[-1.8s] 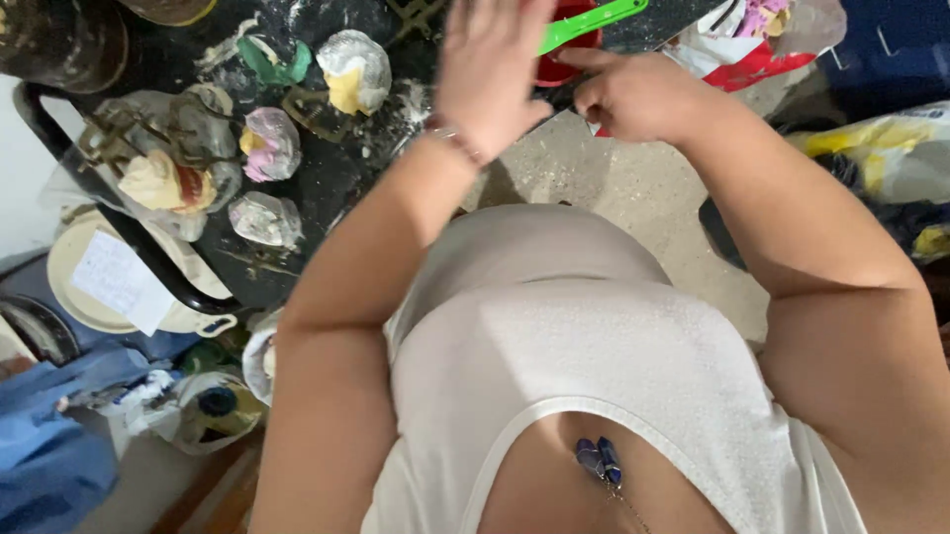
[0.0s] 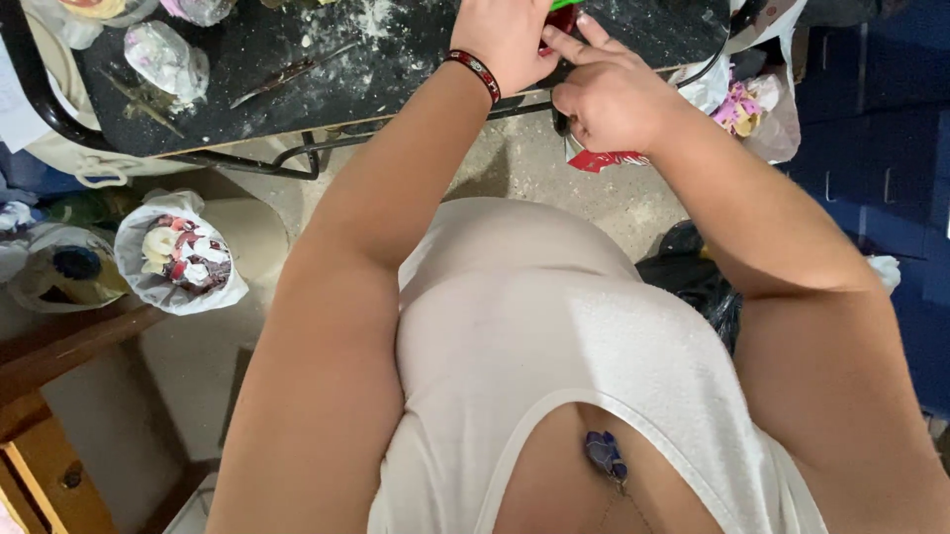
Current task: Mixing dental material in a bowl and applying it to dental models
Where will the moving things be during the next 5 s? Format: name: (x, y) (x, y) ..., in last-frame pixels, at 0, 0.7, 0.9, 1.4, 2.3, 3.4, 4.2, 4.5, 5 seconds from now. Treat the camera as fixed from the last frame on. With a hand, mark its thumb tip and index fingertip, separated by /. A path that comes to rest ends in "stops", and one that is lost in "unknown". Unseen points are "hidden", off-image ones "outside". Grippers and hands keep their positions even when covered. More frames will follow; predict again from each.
red mixing bowl: (552, 21) (552, 21) (552, 21) (552, 21) (547, 4) (544, 3) outside (631, 42) (799, 127)
green plastic spatula: (566, 4) (566, 4) outside outside (580, 61) (624, 65) outside (666, 22) (826, 128)
left hand: (547, 44)/(546, 0) (558, 53)/outside (555, 77)/outside outside (550, 41)/outside (558, 31)/outside (516, 10)/outside outside (828, 36)/(819, 91)
right hand: (581, 118)/(581, 118) (658, 45)/outside outside (596, 24)/(588, 40) (621, 107)/(602, 58) (648, 69)/(645, 90) outside (690, 61)/(713, 12) (882, 116)/(894, 107)

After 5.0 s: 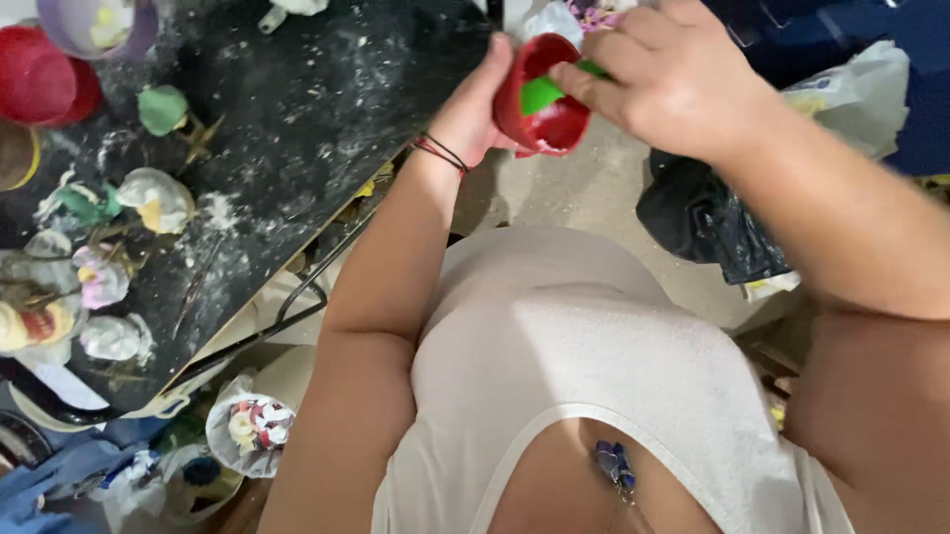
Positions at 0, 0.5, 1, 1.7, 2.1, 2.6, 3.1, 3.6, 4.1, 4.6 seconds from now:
red mixing bowl: (543, 96) (580, 5) outside outside outside outside outside outside outside outside
green plastic spatula: (561, 85) (593, 52) outside outside outside outside outside outside outside outside
left hand: (485, 32)/(549, 48) outside outside outside outside outside outside outside outside outside
right hand: (568, 67)/(565, 57) (688, 87)/(633, 45) outside outside outside outside outside outside outside outside

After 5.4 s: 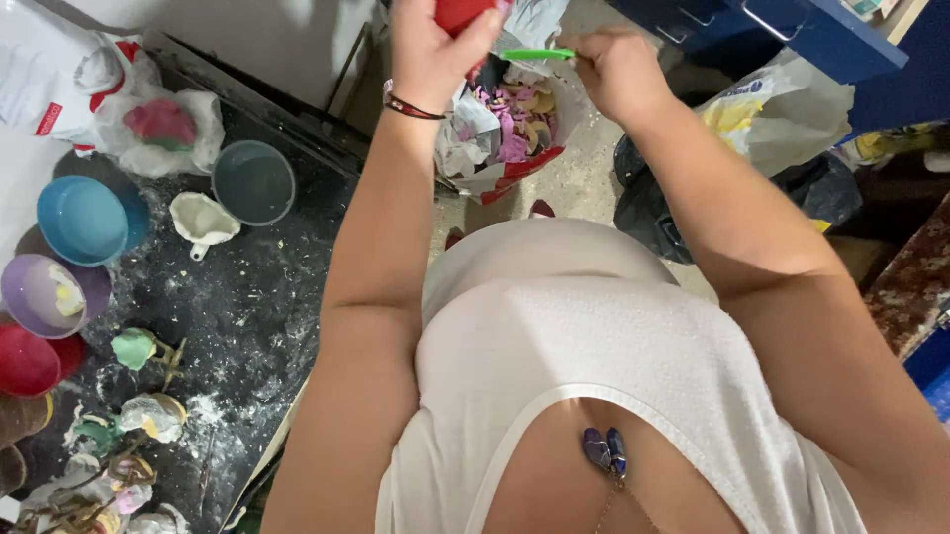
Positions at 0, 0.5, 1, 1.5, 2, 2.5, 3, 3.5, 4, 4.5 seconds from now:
red mixing bowl: (466, 18) (460, 63) (460, 57) (485, 73) (484, 90) (482, 59) (415, 91) (385, 198) (391, 253) (398, 404)
green plastic spatula: (540, 55) (517, 80) (490, 109) (503, 126) (553, 101) (532, 82) (558, 82) (543, 163) (569, 192) (566, 220)
left hand: (502, 17)/(481, 9) (461, 25)/(461, 9) (442, 18)/(434, 19) (453, 100)/(458, 32) (435, 53)/(464, 36) (508, 52)/(494, 28) (377, 72)/(381, 59) (331, 197)/(363, 163) (334, 256)/(369, 215) (349, 430)/(368, 388)

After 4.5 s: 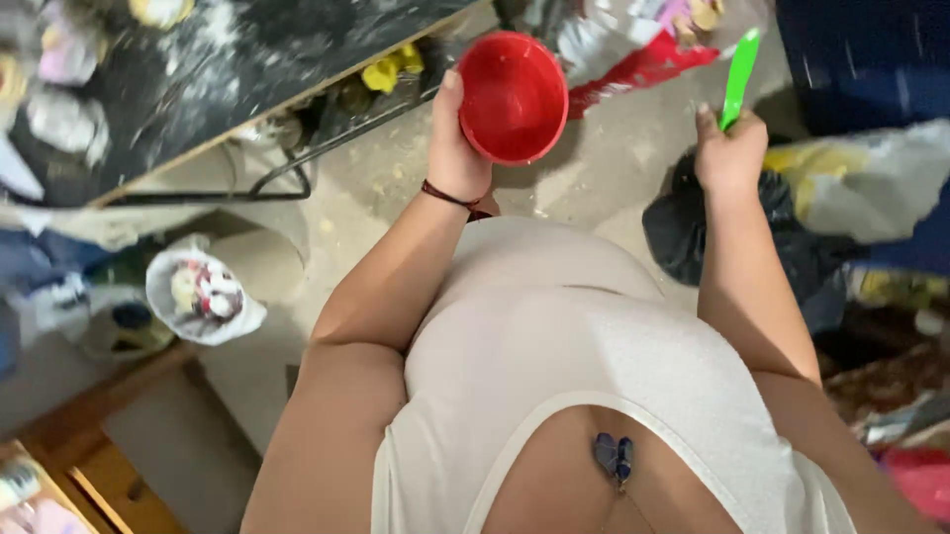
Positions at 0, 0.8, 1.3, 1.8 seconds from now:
red mixing bowl: (511, 98) (269, 104) (221, 64) outside
green plastic spatula: (738, 82) (357, 4) outside hidden
left hand: (446, 82)/(489, 58) (232, 131)/(256, 94) (193, 103)/(203, 66) (229, 84)/(193, 3)
right hand: (701, 102)/(721, 131) (349, 64)/(338, 28) (333, 20)/outside (293, 34)/(304, 38)

